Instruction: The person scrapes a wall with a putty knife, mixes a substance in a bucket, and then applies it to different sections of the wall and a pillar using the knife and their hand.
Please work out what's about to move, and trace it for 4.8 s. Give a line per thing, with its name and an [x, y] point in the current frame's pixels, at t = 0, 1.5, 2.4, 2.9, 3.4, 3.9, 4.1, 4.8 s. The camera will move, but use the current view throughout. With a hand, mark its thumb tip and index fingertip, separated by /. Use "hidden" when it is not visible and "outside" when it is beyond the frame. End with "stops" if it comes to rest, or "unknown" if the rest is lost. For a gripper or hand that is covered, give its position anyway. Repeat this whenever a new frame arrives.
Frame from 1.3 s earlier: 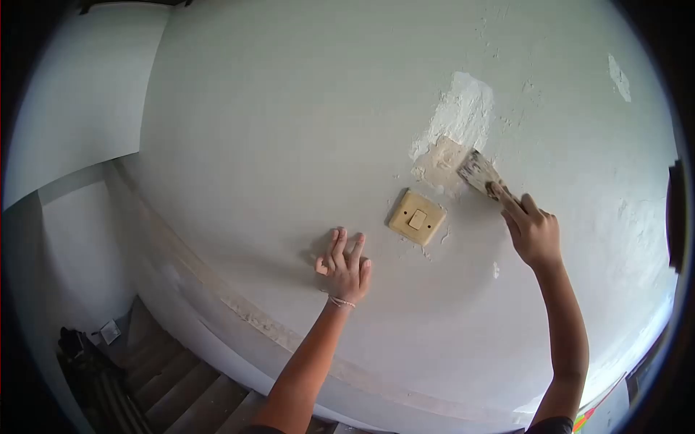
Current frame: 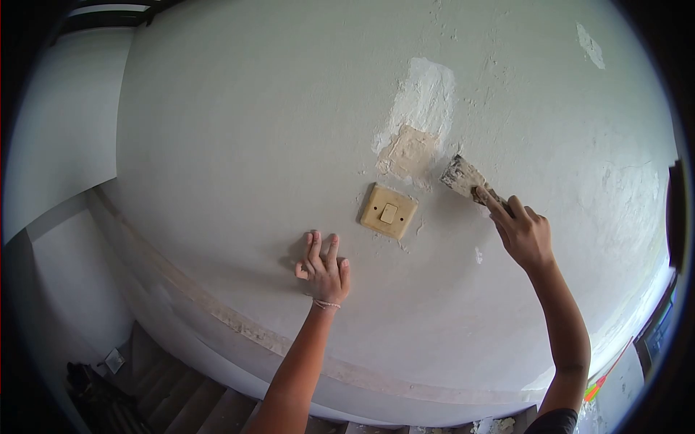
metal putty knife: [474, 186] [441, 165] [451, 187] [435, 189] [437, 185] [448, 179] [420, 152] [463, 226]
right hand: [494, 214]/[483, 193] [471, 200]/[455, 178] [477, 220]/[465, 206] [466, 221]/[453, 205] [464, 218]/[452, 197] [479, 217]/[466, 199] [451, 190]/[436, 170] [488, 232]/[502, 219]

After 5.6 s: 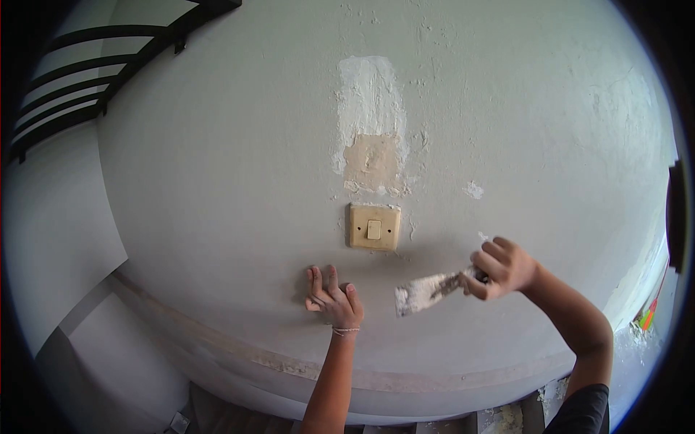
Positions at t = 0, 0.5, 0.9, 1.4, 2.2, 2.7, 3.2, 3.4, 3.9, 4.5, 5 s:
metal putty knife: [437, 288] [456, 303] [469, 379] [470, 407] [547, 394] hidden hidden hidden hidden hidden hidden
left hand: [348, 285]/[328, 268] [349, 285]/[326, 266] [357, 292]/[324, 272] [422, 300]/[411, 264] [566, 305]/[573, 291] [573, 291]/[569, 278] unknown
right hand: [463, 275]/[462, 281] [461, 320]/[471, 309] [471, 393]/[474, 390] [468, 423]/[475, 419] [541, 407]/[550, 404] unknown

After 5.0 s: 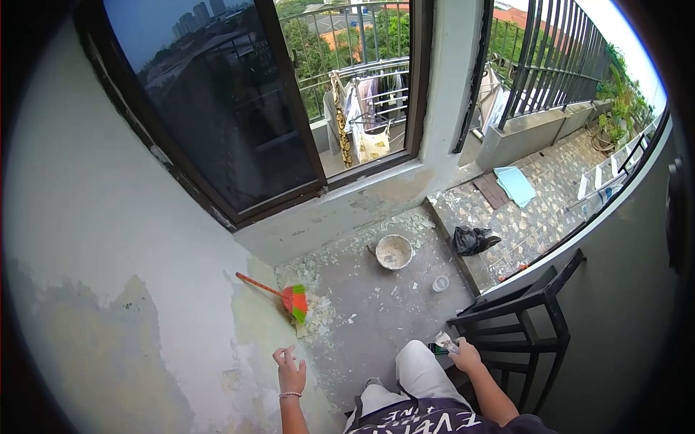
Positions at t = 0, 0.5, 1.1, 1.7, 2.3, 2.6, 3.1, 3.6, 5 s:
metal putty knife: [447, 344] [438, 249] [433, 255] [399, 246] [392, 246] stops
left hand: [304, 363]/[295, 348] [359, 280]/[348, 265] [337, 223]/[333, 217] [381, 265]/[376, 258] [380, 269]/[380, 262] [381, 268]/[381, 263] unknown
right hand: [449, 356]/[459, 342] [439, 256]/[447, 251] [429, 258]/[432, 263] [402, 252]/[403, 252] [393, 249]/[392, 250] [396, 250]/[395, 251] [400, 250]/[398, 251] [393, 250]/[391, 251] [385, 248]/[386, 250]

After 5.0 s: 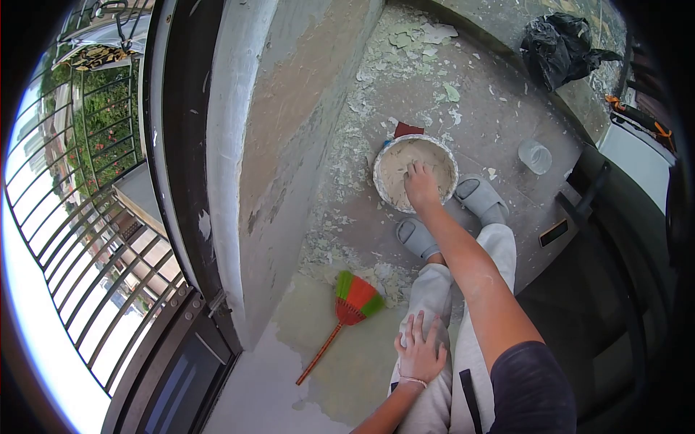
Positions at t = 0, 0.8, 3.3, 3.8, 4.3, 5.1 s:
left hand: [443, 346]/[437, 318] [429, 348]/[423, 321] unknown
right hand: [409, 182]/[411, 179] [424, 189]/[423, 185] unknown

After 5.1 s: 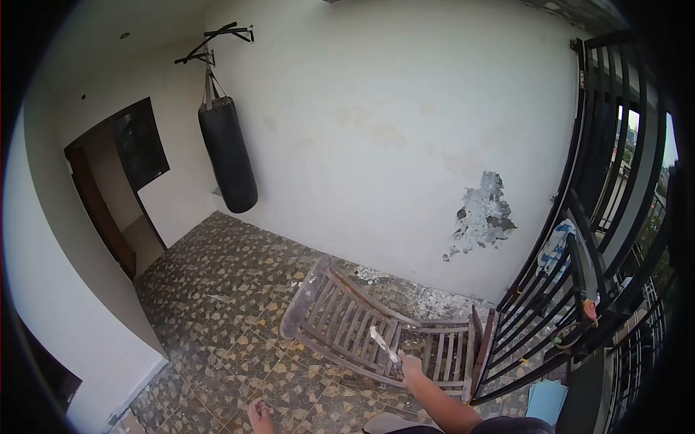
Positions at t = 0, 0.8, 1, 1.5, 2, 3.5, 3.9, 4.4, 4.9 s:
metal putty knife: [387, 348] [342, 277] [319, 259] [310, 269] [338, 278] [416, 228] [477, 223] stops
left hand: [269, 409]/[264, 400] [242, 327]/[245, 326] [227, 302]/[229, 304] [218, 240]/[220, 243] [285, 217]/[291, 217] [430, 188]/[439, 187] [459, 197]/[470, 195] [486, 194]/[498, 192] [467, 202]/[477, 204]
right hand: [399, 351]/[398, 361] [346, 289]/[338, 291] [324, 268]/[313, 272] [308, 273]/[297, 276] [328, 279]/[322, 281] [411, 224]/[408, 226] [469, 221]/[467, 223] [470, 223]/[471, 226] [472, 224]/[473, 227]

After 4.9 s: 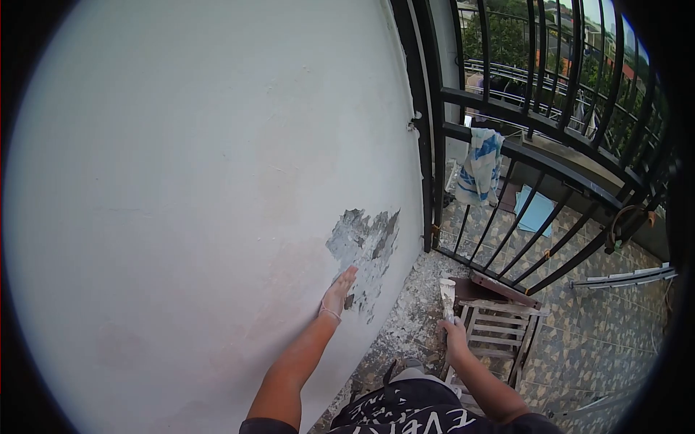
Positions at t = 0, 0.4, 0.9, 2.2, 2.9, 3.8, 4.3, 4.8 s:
metal putty knife: [448, 305] [427, 300] [434, 312] [386, 331] [404, 333] [366, 326] [323, 400] [300, 421]
left hand: [342, 290]/[355, 273] [339, 257]/[351, 234] [331, 301]/[339, 279] [294, 353]/[282, 333] [277, 340]/[274, 319] [183, 422]/[162, 422] [187, 432]/[168, 426] [185, 431]/[168, 426]
right hand: [441, 323]/[442, 320] [422, 321]/[424, 319] [428, 332]/[431, 330] [388, 354]/[392, 349] [406, 355]/[409, 350] [372, 354]/[374, 329] [333, 421]/[337, 415] outside/[313, 433]

